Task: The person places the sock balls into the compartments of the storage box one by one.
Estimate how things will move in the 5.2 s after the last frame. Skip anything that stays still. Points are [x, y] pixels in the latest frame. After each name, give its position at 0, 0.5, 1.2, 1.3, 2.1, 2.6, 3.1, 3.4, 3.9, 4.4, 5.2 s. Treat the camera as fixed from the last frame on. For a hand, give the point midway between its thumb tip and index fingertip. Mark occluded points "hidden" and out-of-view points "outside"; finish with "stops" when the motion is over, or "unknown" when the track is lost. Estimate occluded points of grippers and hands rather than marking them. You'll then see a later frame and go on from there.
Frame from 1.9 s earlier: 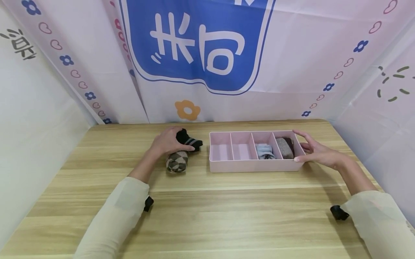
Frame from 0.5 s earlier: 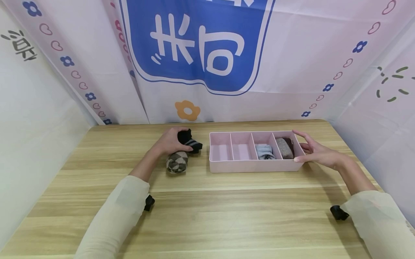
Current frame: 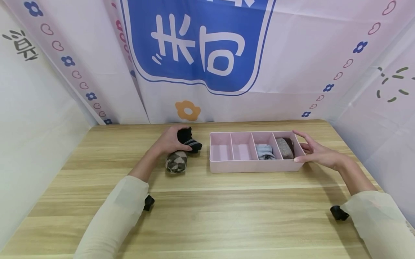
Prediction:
black striped sock ball: [188, 140] [188, 139] [189, 138] [189, 138] [191, 137] [194, 136] [203, 135] [211, 135] [223, 137] [230, 138] [238, 139]
left hand: [185, 138] [185, 136] [186, 136] [185, 136] [189, 136] [191, 136] [199, 135] [207, 135] [219, 136] [226, 137] [234, 137]

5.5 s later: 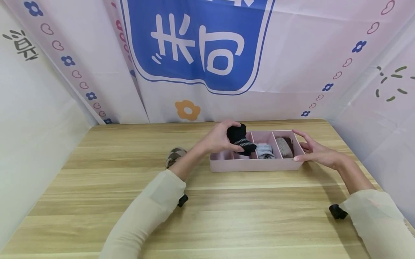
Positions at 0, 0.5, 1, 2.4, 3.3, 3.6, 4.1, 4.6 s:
black striped sock ball: [241, 140] [244, 143] [244, 145] stops
left hand: [236, 137] [239, 139] [240, 143] [234, 145] [201, 138] [192, 138] [180, 145] [173, 154]

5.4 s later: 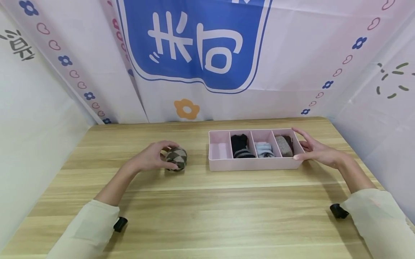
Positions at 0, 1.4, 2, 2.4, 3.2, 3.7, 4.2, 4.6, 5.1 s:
brown argyle sock ball: [176, 159] [179, 158] [181, 151] [183, 145] [203, 139] [213, 138] [217, 138] [219, 142] [220, 143]
left hand: [173, 157] [175, 154] [177, 147] [178, 141] [199, 135] [208, 134] [214, 134] [218, 137] [218, 139]

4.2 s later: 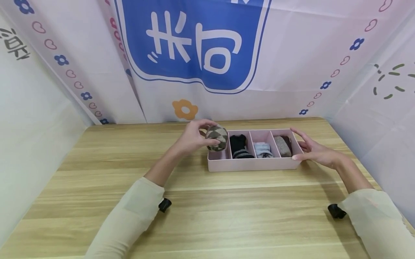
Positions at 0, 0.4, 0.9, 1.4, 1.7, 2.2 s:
brown argyle sock ball: [216, 138] [218, 142] [219, 144] [220, 148] stops
left hand: [213, 134] [217, 138] [217, 140] [218, 148] [218, 148] [212, 144]

